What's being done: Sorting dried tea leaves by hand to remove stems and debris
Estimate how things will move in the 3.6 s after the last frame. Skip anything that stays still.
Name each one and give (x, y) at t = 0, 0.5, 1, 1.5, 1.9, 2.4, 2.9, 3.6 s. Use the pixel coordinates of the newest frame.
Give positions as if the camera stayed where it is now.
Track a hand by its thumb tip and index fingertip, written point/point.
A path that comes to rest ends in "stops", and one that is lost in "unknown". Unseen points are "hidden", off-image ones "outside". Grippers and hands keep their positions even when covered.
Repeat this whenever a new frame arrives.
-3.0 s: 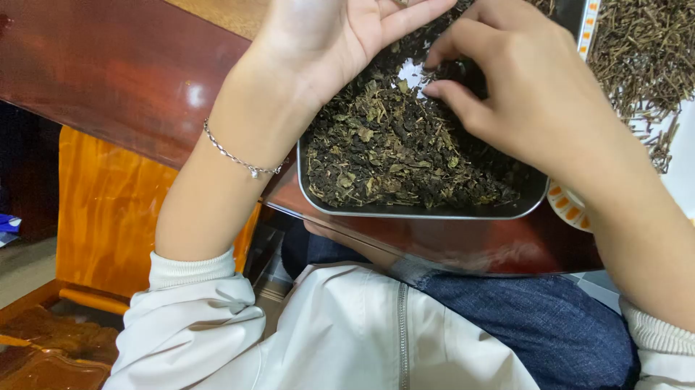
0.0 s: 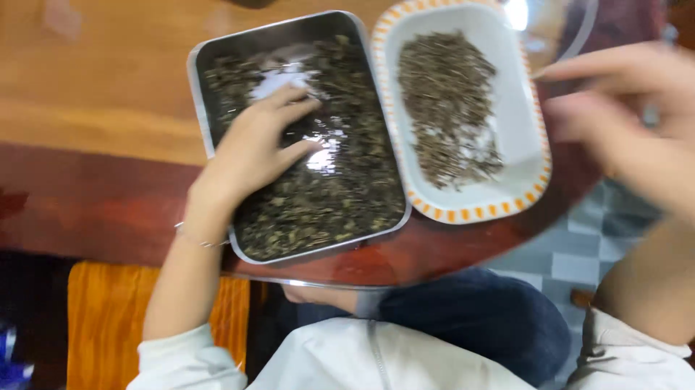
left hand: (318, 145)/(316, 102) (300, 126)/(304, 103) (261, 101)/(274, 78) (278, 107)/(287, 92) (287, 111)/(293, 101) (292, 112)/(297, 103) (291, 114)/(299, 102) (294, 120)/(303, 109)
right hand: (517, 96)/(509, 73) (366, 118)/(353, 114) (317, 143)/(317, 144) (404, 109)/(396, 112) (361, 148)/(351, 149) (363, 144)/(359, 149) (401, 156)/(396, 151) (374, 166)/(382, 166)

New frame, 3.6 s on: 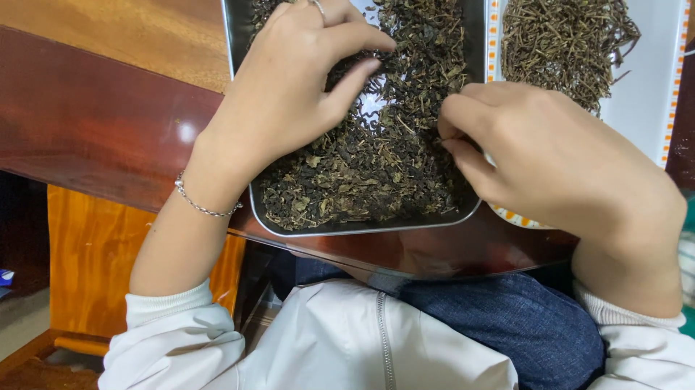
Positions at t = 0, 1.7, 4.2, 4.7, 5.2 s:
left hand: (374, 63)/(391, 49) (389, 114)/(393, 102) (397, 110)/(383, 95) (397, 109)/(388, 91) (379, 92)/(375, 85)

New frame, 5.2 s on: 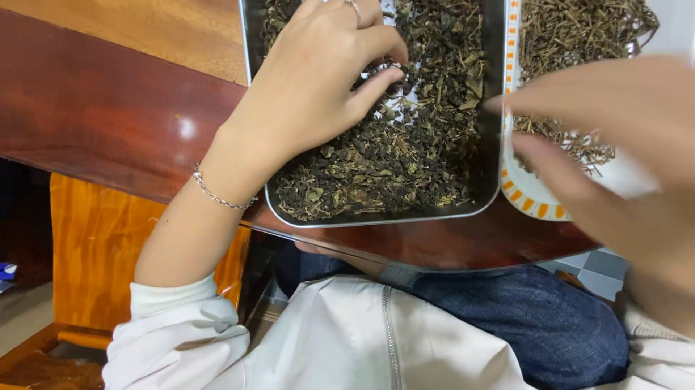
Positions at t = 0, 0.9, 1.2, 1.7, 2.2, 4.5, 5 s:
left hand: (397, 70)/(393, 62) (381, 25)/(396, 18) (382, 28)/(396, 18) (386, 37)/(395, 26) (387, 40)/(397, 29) (401, 56)/(410, 53) (397, 51)/(406, 48)
right hand: (489, 125)/(471, 109) (451, 75)/(438, 74) (586, 91)/(585, 82) (433, 118)/(452, 106) (466, 108)/(461, 99) unknown

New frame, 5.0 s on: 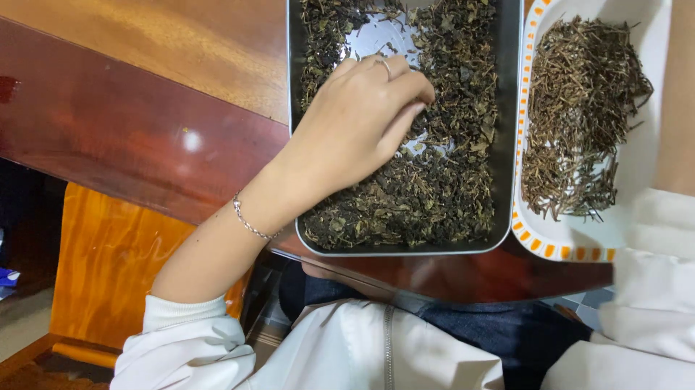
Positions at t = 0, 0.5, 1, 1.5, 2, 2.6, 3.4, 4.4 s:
left hand: (415, 105)/(423, 103) (371, 78)/(441, 11) (403, 85)/(433, 63) (397, 94)/(418, 58) (409, 127)/(409, 117) (415, 120)/(411, 114) (411, 122)/(409, 118) (405, 85)/(413, 64)

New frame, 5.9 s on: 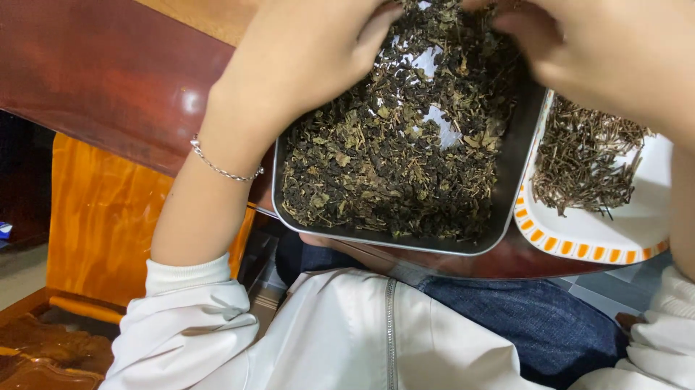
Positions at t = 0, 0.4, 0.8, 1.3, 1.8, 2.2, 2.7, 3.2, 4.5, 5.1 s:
small clump of dried tea leaves: hidden hidden hidden (429, 65) (450, 77) (450, 117) (451, 110) hidden (475, 86) (462, 113)
thin brown tea stem: hidden hidden hidden hidden (411, 101) (415, 124) (410, 118) (414, 114) hidden hidden

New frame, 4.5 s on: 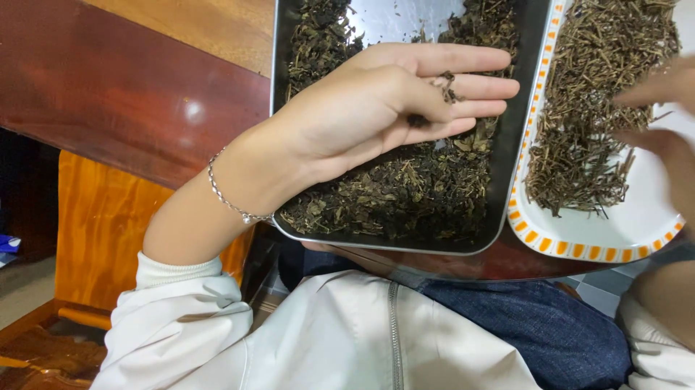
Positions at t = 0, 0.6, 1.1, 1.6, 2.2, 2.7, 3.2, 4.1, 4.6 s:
small clump of dried tea leaves: (443, 92) (432, 119) (433, 120) (427, 123) (432, 123) (427, 129) (420, 129) (428, 124) (436, 108)
left hand: (453, 122)/(509, 63) (438, 89)/(512, 95) (441, 64)/(511, 90) (455, 73)/(522, 102) (450, 67)/(511, 98) (458, 58)/(480, 95) (451, 49)/(456, 82) (485, 70)/(518, 96) (469, 68)/(503, 74)
right hand: (622, 118)/(622, 99) (447, 125)/(460, 130) (479, 117)/(472, 104) (452, 127)/(446, 139) (596, 115)/(595, 118) (447, 111)/(452, 101) (463, 107)/(461, 106) (493, 87)/(506, 86) (519, 87)/(529, 85)

